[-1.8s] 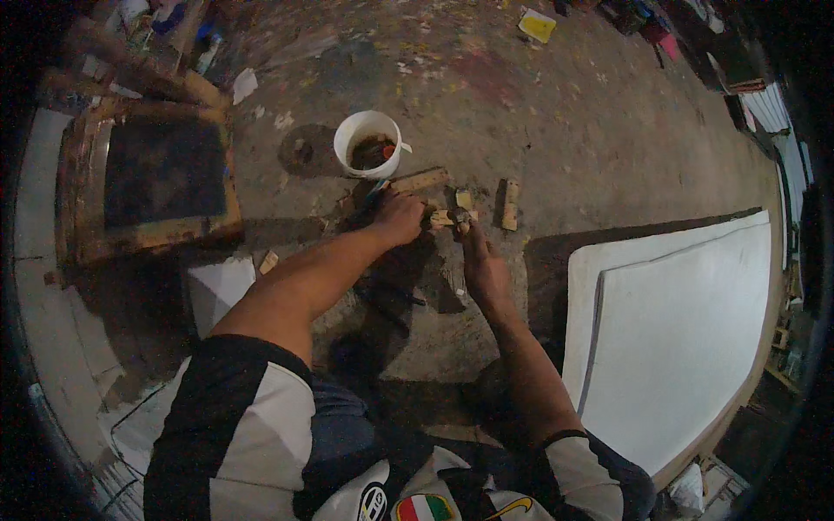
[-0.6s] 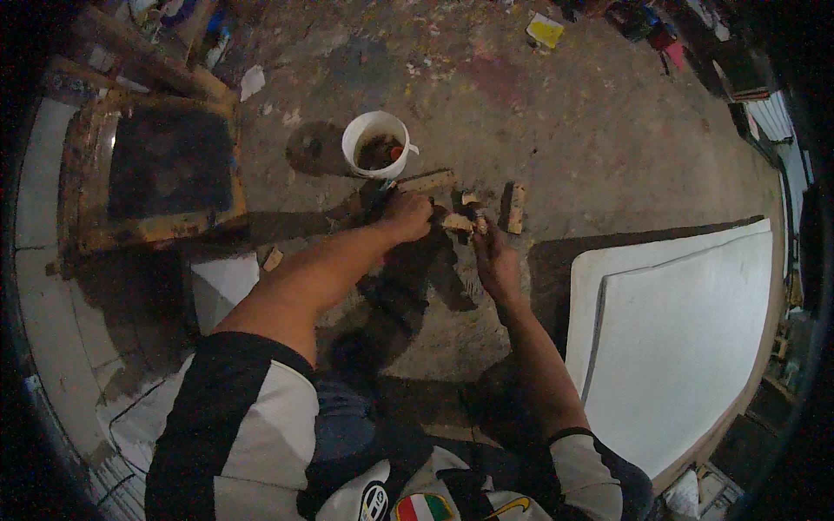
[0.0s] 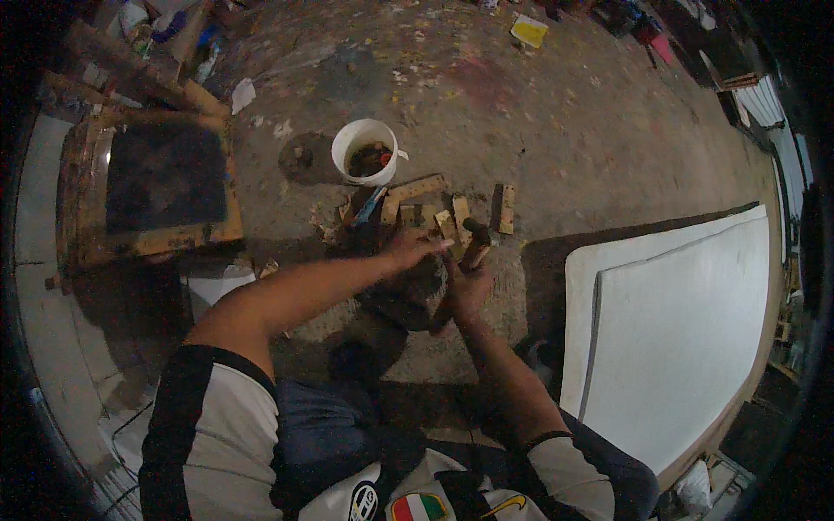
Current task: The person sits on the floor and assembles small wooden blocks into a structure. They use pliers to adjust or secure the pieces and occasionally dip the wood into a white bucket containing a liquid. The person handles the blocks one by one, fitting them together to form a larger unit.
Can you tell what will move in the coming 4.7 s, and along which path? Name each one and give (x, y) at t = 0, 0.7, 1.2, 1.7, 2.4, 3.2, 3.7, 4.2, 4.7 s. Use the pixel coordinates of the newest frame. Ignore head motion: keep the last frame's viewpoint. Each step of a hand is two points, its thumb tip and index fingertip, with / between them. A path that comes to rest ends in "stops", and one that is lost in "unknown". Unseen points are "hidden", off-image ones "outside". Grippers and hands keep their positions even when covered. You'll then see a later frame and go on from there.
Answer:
hammer with reddish-brown handle: (463, 271) (491, 274) (492, 271) (468, 256) (488, 249) (484, 260) (510, 284) (504, 290) (504, 290)
dark-handled pliers: (390, 302) (390, 302) (390, 302) (390, 302) (390, 302) (390, 302) (390, 302) (371, 302) (375, 248)
tan wooden block with nails: (446, 227) (446, 232) (448, 227) (442, 229) (449, 228) (448, 227) (429, 214) (391, 212) (376, 197)
left hand: (441, 246)/(435, 237) (438, 246)/(442, 220) (432, 242)/(433, 224) (420, 239)/(426, 221) (421, 243)/(429, 226) (423, 243)/(421, 235) (426, 227)/(418, 212) (382, 201)/(396, 208) (369, 184)/(377, 192)
right hand: (448, 260)/(467, 251) (475, 252)/(487, 249) (477, 247)/(491, 232) (466, 248)/(474, 233) (469, 245)/(480, 224) (469, 250)/(478, 233) (475, 257)/(487, 233) (370, 307)/(374, 282) (406, 252)/(400, 239)

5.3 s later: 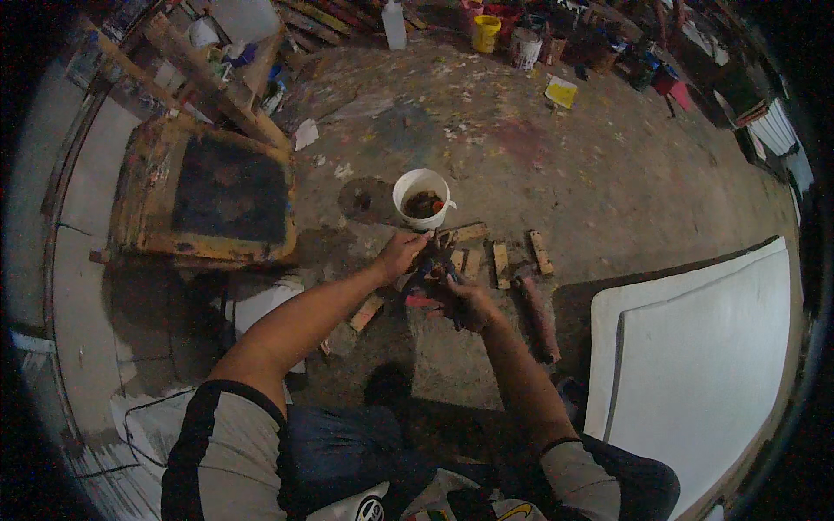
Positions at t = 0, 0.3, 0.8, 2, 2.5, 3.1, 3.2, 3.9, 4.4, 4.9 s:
dark-handled pliers: (434, 270) (433, 274) (433, 284) (425, 224) (428, 256) (431, 260) (431, 260) (415, 273) (415, 224) (422, 255)
tan wooden block with nails: (429, 244) (431, 244) (423, 251) (390, 231) (403, 242) (413, 243) (412, 242) (392, 244) (373, 220) (410, 230)
left hand: (425, 238)/(432, 242) (431, 235)/(441, 247) (430, 235)/(436, 250) (387, 206)/(406, 218) (405, 218)/(419, 231) (415, 218)/(424, 231) (416, 219)/(424, 232) (399, 229)/(398, 223) (370, 197)/(391, 213) (409, 208)/(431, 222)
right hand: (448, 272)/(431, 272) (450, 272)/(428, 271) (444, 269)/(423, 280) (430, 216)/(423, 232) (434, 244)/(422, 259) (437, 259)/(428, 271) (438, 259)/(430, 268) (424, 248)/(415, 271) (424, 216)/(411, 239) (425, 256)/(425, 268)

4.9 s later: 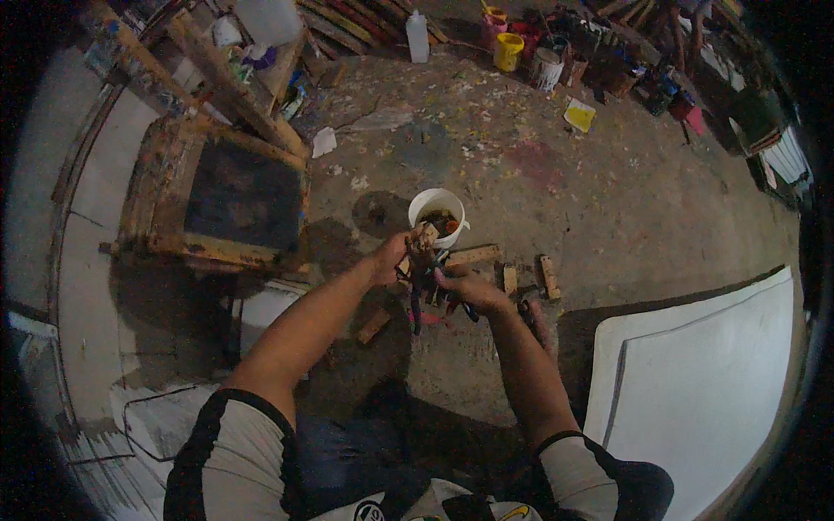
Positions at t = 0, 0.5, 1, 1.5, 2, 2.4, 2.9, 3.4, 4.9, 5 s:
dark-handled pliers: (427, 280) (427, 286) (413, 290) (420, 298) (436, 247) (421, 268) (421, 278) (424, 285) (437, 250) (431, 258)
tan wooden block with nails: (416, 247) (412, 257) (407, 251) (423, 249) (393, 238) (395, 239) (407, 246) (426, 241) (389, 235) (385, 239)
left hand: (415, 225)/(436, 240) (410, 208)/(430, 234) (408, 215)/(426, 231) (416, 220)/(433, 237) (383, 211)/(400, 229) (388, 212)/(411, 224) (402, 220)/(420, 230) (413, 222)/(431, 239) (373, 210)/(395, 226) (384, 211)/(402, 229)
right hand: (429, 275)/(429, 286) (438, 267)/(420, 284) (413, 287)/(410, 289) (406, 305)/(407, 295) (425, 242)/(421, 253) (424, 262)/(420, 271) (426, 264)/(410, 278) (419, 288)/(409, 290) (434, 255)/(425, 259) (439, 265)/(433, 268)

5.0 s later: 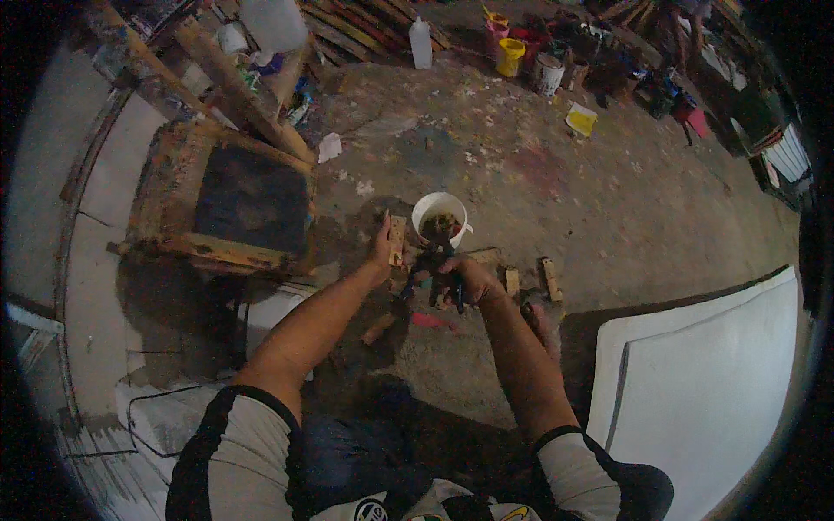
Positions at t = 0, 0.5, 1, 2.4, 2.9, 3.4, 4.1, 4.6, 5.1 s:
dark-handled pliers: (440, 260) (447, 282) (442, 358) (437, 374) stops
tan wooden block with nails: (396, 241) (430, 250) (457, 276) (494, 260) stops
pinkish wooden block: (378, 328) (378, 328) hidden (389, 318) (420, 313) (500, 296) (508, 296) (505, 297) (512, 294)
left hand: (396, 214)/(413, 231) (437, 242)/(433, 246) (464, 283)/(453, 271) (385, 326)/(382, 305) (421, 322)/(419, 299) (478, 305)/(481, 285) (485, 307)/(490, 288) (478, 307)/(483, 287) (489, 308)/(493, 287)
right hand: (449, 267)/(442, 271) (447, 282)/(439, 290) (433, 354)/(442, 352) (411, 310)/(415, 291) (443, 293)/(445, 294) (524, 299)/(537, 297) (540, 313)/(549, 308) (514, 316)/(533, 306) (529, 304)/(545, 299)

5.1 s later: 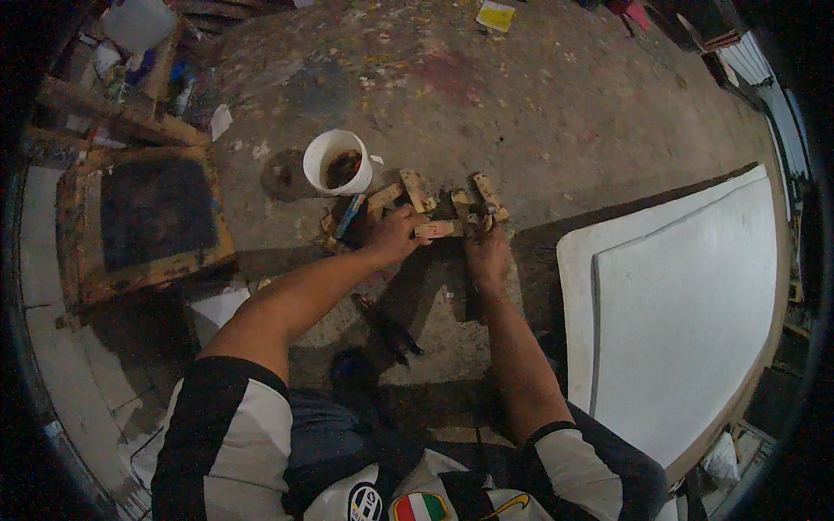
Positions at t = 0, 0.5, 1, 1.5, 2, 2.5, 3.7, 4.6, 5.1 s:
hammer with reddish-brown handle: (485, 254) (470, 262) (459, 256) (452, 251) (458, 254) (465, 257) (489, 257) (450, 268) (484, 263)
left hand: (427, 243)/(426, 219) (419, 237)/(420, 222) (416, 231)/(418, 221) (413, 233)/(417, 226) (410, 232)/(415, 224) (418, 231)/(419, 223) (425, 242)/(424, 223) stops
right hand: (470, 229)/(488, 220) (462, 248)/(475, 231) (452, 252)/(461, 223) (454, 243)/(463, 222) (450, 245)/(462, 216) (460, 242)/(470, 225) (477, 242)/(491, 234) (447, 260)/(459, 242) (476, 248)/(486, 238)

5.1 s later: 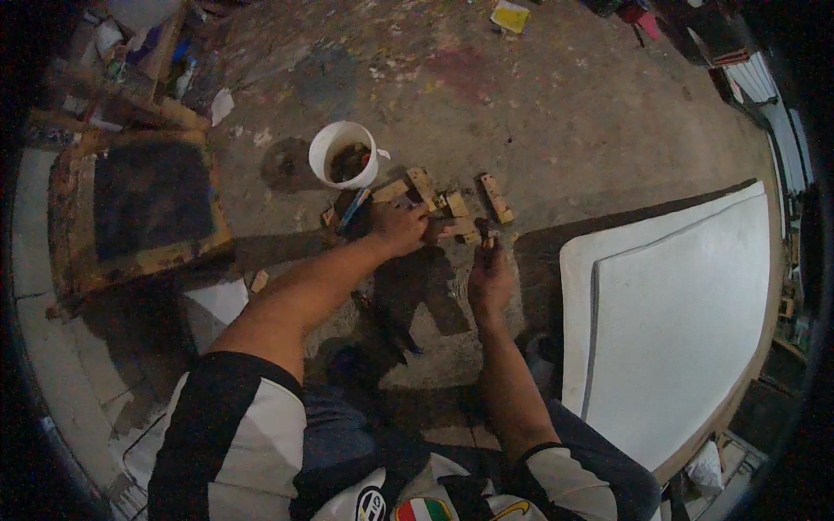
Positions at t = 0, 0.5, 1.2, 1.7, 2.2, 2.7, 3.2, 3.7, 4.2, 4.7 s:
hammer with reddish-brown handle: (489, 264) (483, 270) (445, 290) (481, 272) (483, 263) (474, 260) (482, 270) stops
pinkish wooden block: (448, 227) (429, 244) (437, 234) (442, 234) (442, 234) (437, 233) (441, 238) (443, 237) (441, 238) (450, 230)
left hand: (418, 238)/(418, 219) (421, 246)/(424, 217) (439, 242)/(434, 219) (429, 250)/(432, 229) (416, 248)/(417, 241) (426, 244)/(429, 232) (423, 246)/(425, 229) (430, 248)/(422, 242) (426, 246)/(424, 231) (434, 241)/(436, 220)
right hand: (477, 248)/(487, 238) (453, 252)/(468, 238) (454, 253)/(474, 251) (472, 246)/(486, 233) (469, 244)/(479, 228) (465, 248)/(473, 228) (470, 257)/(479, 241) (469, 261)/(481, 245) (481, 241)/(495, 233) (477, 256)/(490, 244)

